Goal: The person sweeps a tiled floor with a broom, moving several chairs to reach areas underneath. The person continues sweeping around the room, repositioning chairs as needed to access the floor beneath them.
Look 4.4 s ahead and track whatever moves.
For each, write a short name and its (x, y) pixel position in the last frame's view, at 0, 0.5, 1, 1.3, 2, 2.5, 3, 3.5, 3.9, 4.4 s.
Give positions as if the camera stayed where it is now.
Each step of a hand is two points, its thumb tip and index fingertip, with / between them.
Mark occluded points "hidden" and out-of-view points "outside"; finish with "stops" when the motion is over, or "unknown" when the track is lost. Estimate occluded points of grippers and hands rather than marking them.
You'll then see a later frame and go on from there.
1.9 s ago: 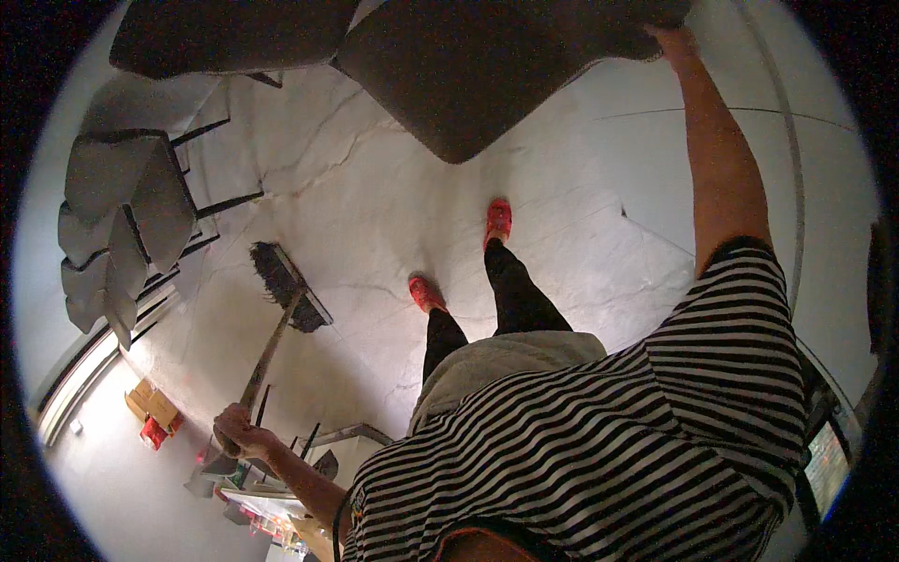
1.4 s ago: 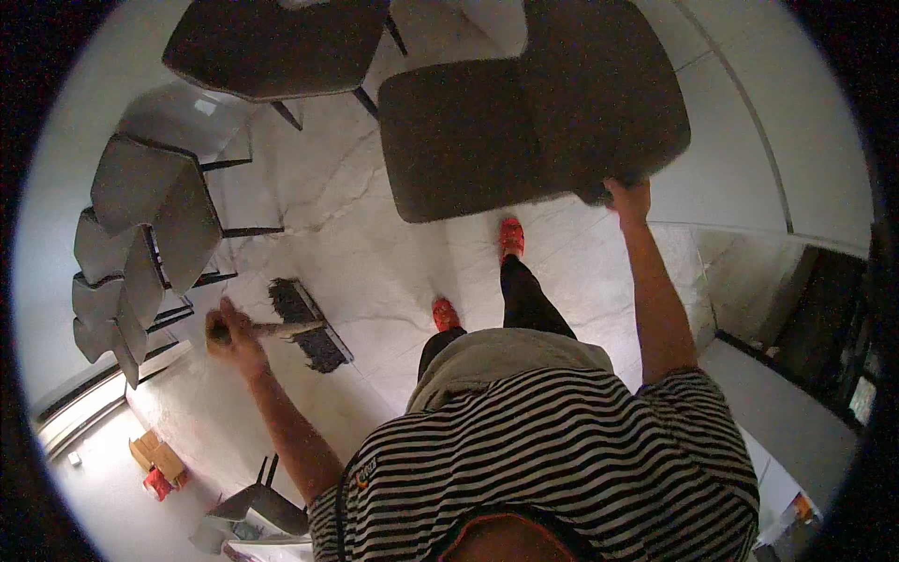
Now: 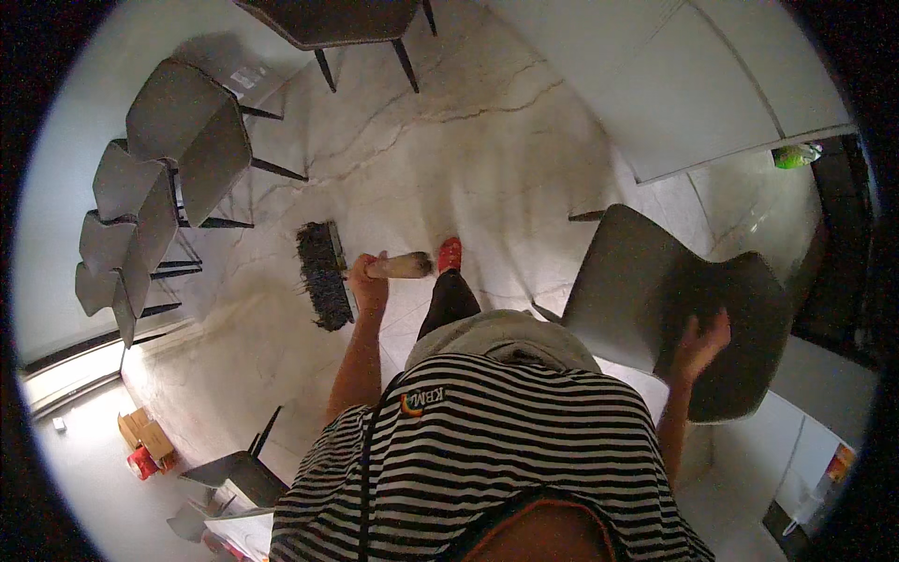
wooden-handled black string mop: (341, 273) (320, 193) (464, 119) (596, 127) (617, 87) (578, 42) outside (589, 34) (656, 101) (608, 93)
left hand: (383, 256)/(377, 263) (417, 203)/(415, 202) (626, 249)/(618, 241) (690, 284)/(684, 274) (659, 212)/(657, 207) (649, 166)/(648, 160) (588, 55)/(589, 52) (628, 142)/(625, 140) (722, 250)/(716, 250) (706, 223)/(705, 226)
right hand: (695, 318)/(724, 309) (458, 142)/(459, 134) (744, 264)/(745, 243) (746, 340)/(751, 324) (723, 251)/(728, 241) (707, 193)/(712, 180) (647, 50)/(647, 44) (695, 172)/(696, 155) (807, 286)/(806, 271) (783, 257)/(786, 250)

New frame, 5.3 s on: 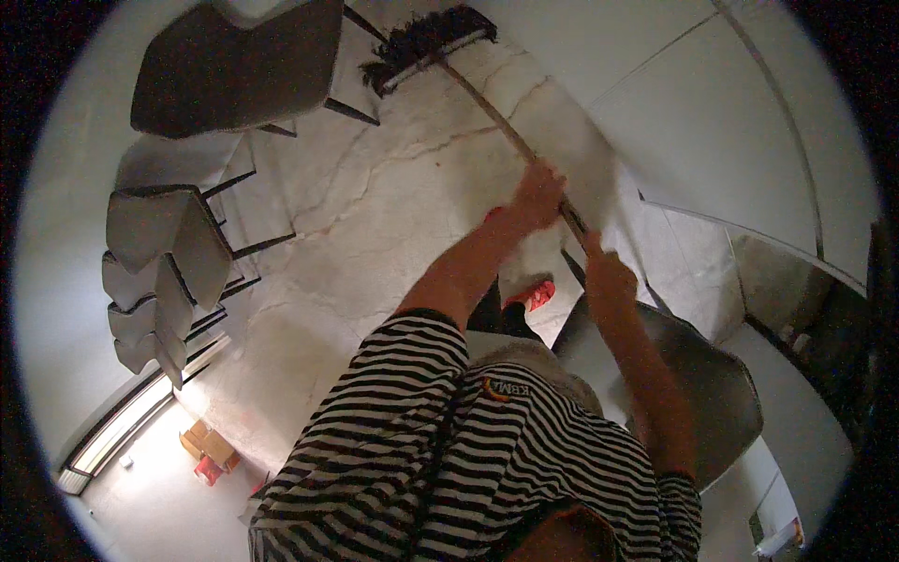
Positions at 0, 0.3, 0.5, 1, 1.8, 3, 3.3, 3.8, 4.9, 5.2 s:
wooden-handled black string mop: (442, 62) (498, 140) (516, 149) (429, 46) (515, 176) (309, 282) (390, 224) (488, 76) (377, 51) (360, 158)
left hand: (554, 207)/(556, 182) (617, 365)/(624, 354) (603, 390)/(614, 377) (541, 180)/(541, 169) (664, 335)/(662, 314) (417, 268)/(412, 263) (563, 275)/(559, 261) (618, 222)/(617, 215) (555, 78)/(548, 71) (548, 135)/(541, 128)
right hand: (596, 261)/(599, 233) (641, 424)/(654, 398) (648, 440)/(665, 414) (572, 241)/(585, 210) (693, 438)/(704, 421) (489, 261)/(472, 249) (725, 342)/(720, 322) (694, 340)/(703, 318) (706, 75)/(673, 39) (713, 101)/(668, 69)

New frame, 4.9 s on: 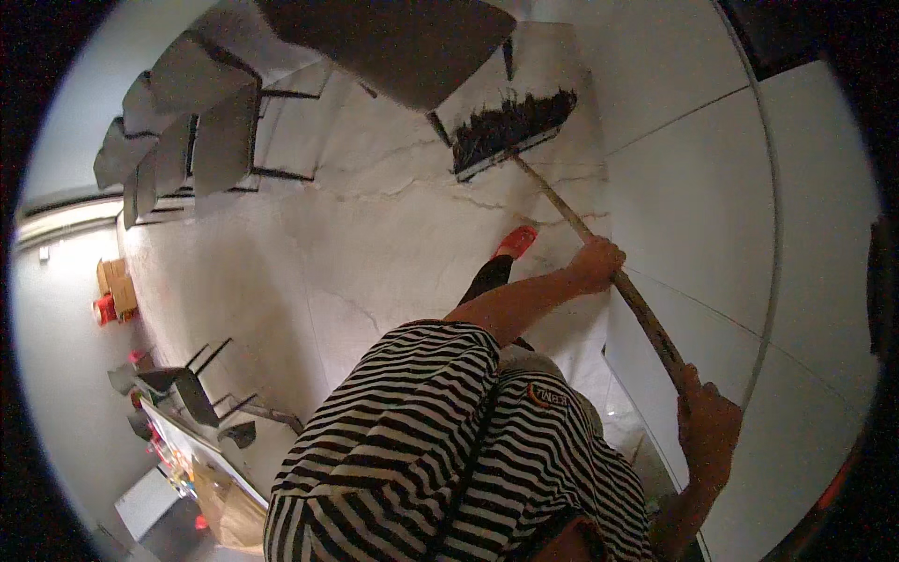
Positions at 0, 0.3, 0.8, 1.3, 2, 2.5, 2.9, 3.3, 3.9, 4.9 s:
wooden-handled black string mop: (515, 156) (433, 233) (267, 249) (181, 255) (171, 187) (158, 198) (167, 235) (178, 268) (165, 288) (188, 257)
gray padded chair with black legs: (393, 42) (393, 42) (393, 42) (393, 42) outside (320, 32) (368, 127) (404, 273) (367, 384) (405, 372)
left hand: (612, 278)/(612, 270) (572, 316)/(571, 307) (384, 268)/(378, 261) (255, 258)/(246, 257) (128, 232)/(134, 239) (100, 219)/(106, 224) (96, 238)/(102, 243) (114, 243)/(121, 247) (126, 252)/(132, 258) (218, 297)/(216, 291)
right hand: (687, 403)/(693, 373) (671, 424)/(665, 399) (402, 305)/(382, 292) (234, 263)/(243, 246) (254, 21)/outside (263, 65)/(264, 38) (327, 232)/(330, 201) (409, 408)/(416, 394) (298, 423)/(307, 411) (147, 315)/(152, 292)

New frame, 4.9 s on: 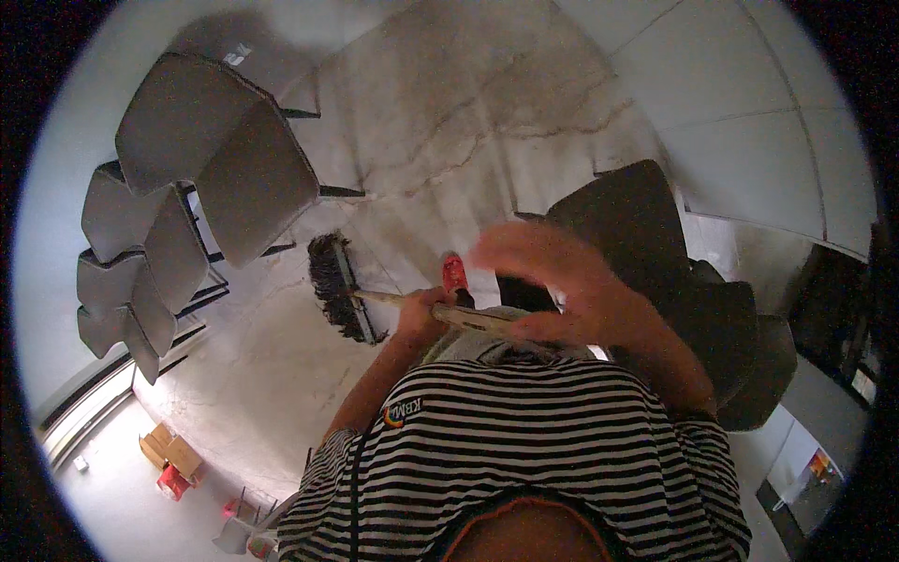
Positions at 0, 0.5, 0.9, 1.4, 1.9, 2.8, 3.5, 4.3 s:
wooden-handled black string mop: (354, 292) (554, 148) (608, 111) (584, 33) outside outside outside outside
left hand: (450, 308)/(442, 302) (651, 255)/(654, 241) (690, 242)/(687, 235) (646, 145)/(645, 140) (626, 8)/(623, 5) (642, 64)/(641, 58) (694, 106)/(694, 106) outside
right hand: (524, 320)/(502, 269) (812, 257)/(807, 249) (767, 323)/(771, 313) (718, 195)/(724, 182) outside (739, 51)/(742, 52) (756, 138)/(765, 150) outside

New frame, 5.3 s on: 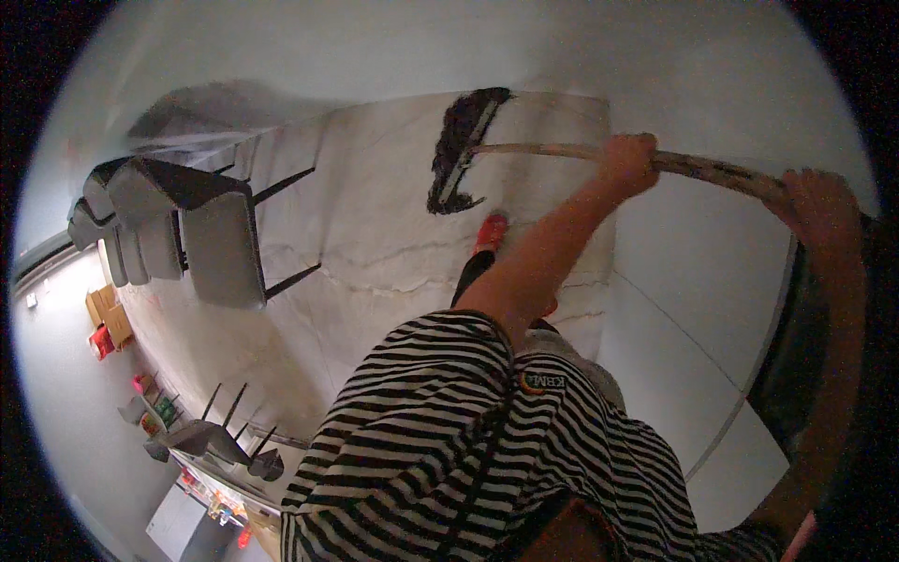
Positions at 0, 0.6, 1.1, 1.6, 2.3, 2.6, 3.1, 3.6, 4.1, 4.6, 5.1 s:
wooden-handled black string mop: (478, 149) (400, 210) (594, 214) (607, 136) (433, 140) (328, 172) (450, 222) (597, 321) (605, 230) (624, 203) (608, 372)
left hand: (666, 177)/(662, 167) (503, 232)/(500, 222) (646, 360)/(651, 353) (647, 315)/(651, 309) (643, 205)/(640, 194) (481, 184)/(478, 178) (573, 307)/(572, 298) (597, 461)/(603, 452) (607, 389)/(610, 384) (601, 298)/(606, 294) (552, 465)/(554, 462)
right hand: (800, 224)/(808, 198) (602, 291)/(604, 285) (682, 451)/(695, 451) (681, 406)/(691, 409) (762, 267)/(776, 246) (566, 220)/(565, 197) (638, 407)/(653, 395) (609, 537)/(616, 537) (611, 480)/(624, 478) (614, 403)/(626, 400) (561, 546)/(567, 542)

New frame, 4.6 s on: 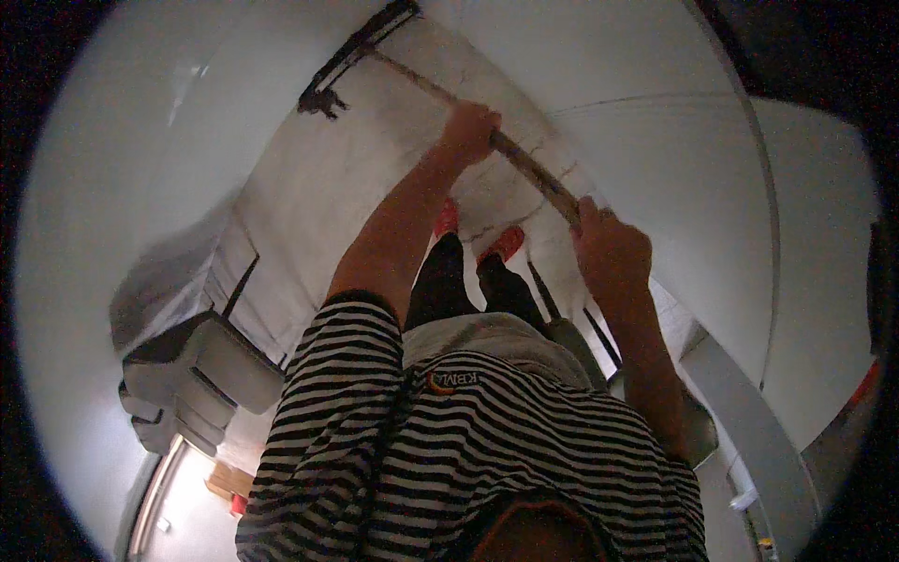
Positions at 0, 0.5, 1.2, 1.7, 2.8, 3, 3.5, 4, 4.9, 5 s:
wooden-handled black string mop: (372, 53) (562, 204) (531, 217) (312, 172) (299, 302) (331, 280) (264, 354) (303, 297) (398, 71) (369, 57)
left hand: (492, 143)/(493, 135) (616, 348)/(618, 343) (643, 379)/(643, 372) (511, 135)/(497, 128) (487, 245)/(477, 240) (527, 237)/(515, 224) (338, 274)/(326, 271) (463, 246)/(458, 235) (581, 177)/(583, 173) (563, 135)/(564, 132)
right hand: (577, 231)/(590, 215) (678, 441)/(683, 432) (689, 474)/(698, 464) (694, 194)/(678, 164) (646, 276)/(629, 256) (691, 232)/(684, 224) (333, 277)/(307, 269) (594, 237)/(582, 228) (680, 263)/(691, 250) (667, 208)/(678, 197)

